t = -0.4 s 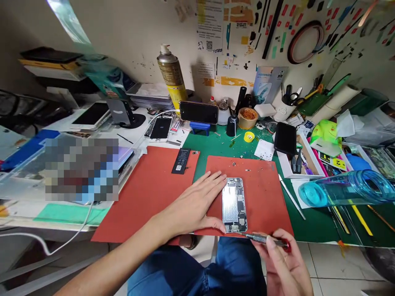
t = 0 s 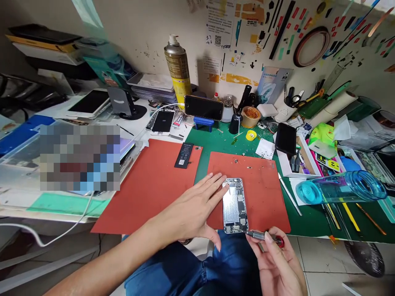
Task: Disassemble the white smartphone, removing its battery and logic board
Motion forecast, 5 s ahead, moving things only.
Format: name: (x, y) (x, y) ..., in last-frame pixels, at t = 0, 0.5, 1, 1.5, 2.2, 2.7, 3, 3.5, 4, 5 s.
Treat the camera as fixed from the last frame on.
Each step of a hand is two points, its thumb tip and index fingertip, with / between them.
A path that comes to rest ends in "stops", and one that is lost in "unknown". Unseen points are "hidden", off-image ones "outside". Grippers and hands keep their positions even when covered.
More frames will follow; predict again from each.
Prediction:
silver screwdriver with red cap: (262, 237) (277, 225) hidden hidden hidden hidden (242, 208) hidden hidden hidden
left hand: (224, 247)/(232, 187) (222, 209)/(232, 185) (226, 209)/(231, 186) stops
right hand: (269, 238)/(268, 232) (276, 227)/(286, 216) (253, 211)/(244, 208) (246, 212)/(241, 209) (245, 211)/(241, 208) (245, 210)/(239, 208) (240, 212)/(234, 206) (238, 210)/(238, 212) stops

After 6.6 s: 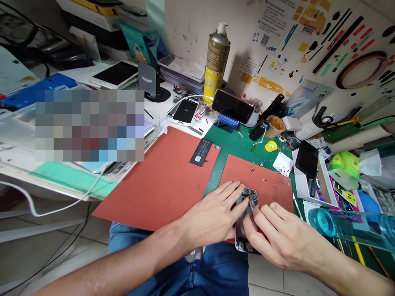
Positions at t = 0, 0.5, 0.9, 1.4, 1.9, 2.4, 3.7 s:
silver screwdriver with red cap: hidden (258, 225) (258, 224) (274, 205) (289, 212) (285, 216) (282, 224)
left hand: (239, 221)/(247, 198) (240, 220)/(247, 198) (240, 221)/(247, 199) (237, 246)/(252, 201) (246, 258)/(255, 198) (279, 202)/(274, 209) (281, 172)/(273, 174)
right hand: (256, 231)/(245, 219) (257, 229)/(246, 218) (258, 229)/(246, 216) (284, 223)/(273, 215) (308, 216)/(304, 213) (320, 223)/(306, 221) (306, 231)/(305, 228)

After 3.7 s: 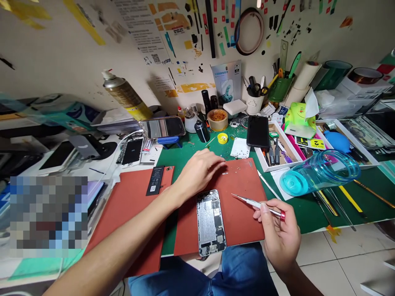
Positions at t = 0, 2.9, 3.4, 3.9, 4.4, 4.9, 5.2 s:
opened white smartphone body: (210, 222) (210, 222) (210, 222) (205, 227) stops
silver screwdriver with red cap: (259, 206) (172, 202) stops
left hand: (225, 163)/(225, 167) (204, 270)/(203, 245) (194, 258)/(208, 247) (196, 263)/(200, 250) (193, 254)/(196, 243) (194, 254)/(198, 243) (195, 250)/(200, 243)

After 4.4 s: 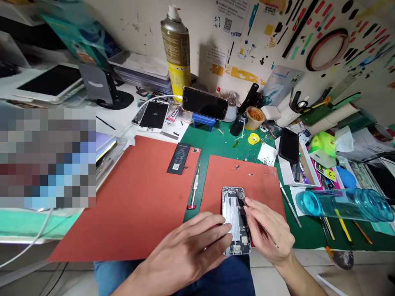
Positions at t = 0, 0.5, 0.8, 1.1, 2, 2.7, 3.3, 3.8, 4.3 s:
metal tweezers: (259, 223) (258, 221) (261, 215) (262, 212) (280, 176) (284, 174) (295, 177) (301, 226) hidden
left hand: (229, 249)/(232, 238) (227, 249)/(232, 238) (227, 245)/(234, 238) (226, 243)/(235, 238) (223, 246)/(230, 237) stops
right hand: (251, 214)/(247, 209) (250, 214)/(246, 207) (251, 208)/(248, 205) (252, 206)/(249, 203) (272, 176)/(270, 175) (274, 173)/(271, 174) (285, 177)/(284, 175) (320, 255)/(304, 244) (354, 238)/(347, 229)

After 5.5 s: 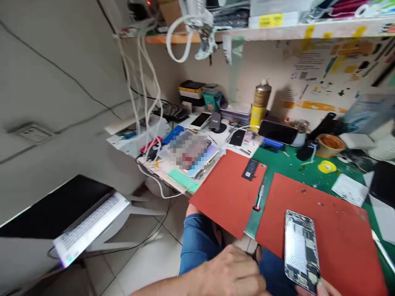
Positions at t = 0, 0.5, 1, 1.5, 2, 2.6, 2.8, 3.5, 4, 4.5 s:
opened white smartphone body: hidden hidden hidden hidden (298, 244) (279, 245) (268, 247) (277, 271) stops
left hand: (264, 290)/(260, 277) (202, 245)/(204, 232) (220, 212)/(229, 211) (268, 228)/(263, 221) (266, 222)/(260, 215) (256, 203)/(269, 201) (261, 208)/(272, 202) (270, 229)/(284, 223) stops

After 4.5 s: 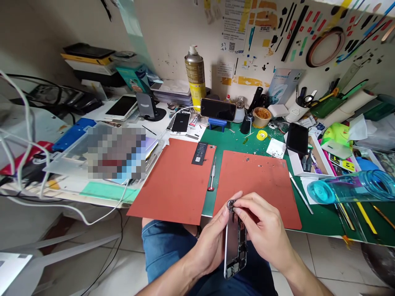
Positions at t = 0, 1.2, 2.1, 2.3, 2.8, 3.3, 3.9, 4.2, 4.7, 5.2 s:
opened white smartphone body: (235, 241) (235, 240) (231, 234) (230, 235) (230, 234) (233, 233) (236, 230) (236, 228) (236, 224) (235, 222)
left hand: (227, 206)/(240, 194) (231, 208)/(244, 198) (226, 201)/(242, 195) (226, 201)/(242, 194) (226, 202)/(241, 196) (230, 199)/(238, 195) (242, 210)/(240, 194) (244, 227)/(237, 192) (247, 226)/(236, 193) (248, 224)/(236, 193)
right hand: (239, 207)/(232, 209) (239, 207)/(233, 212) (244, 212)/(236, 209) (243, 220)/(233, 211) (244, 228)/(232, 215) (254, 232)/(244, 222) (255, 249)/(252, 248) (253, 247)/(253, 245) (249, 238)/(249, 242) (248, 239)/(248, 245)

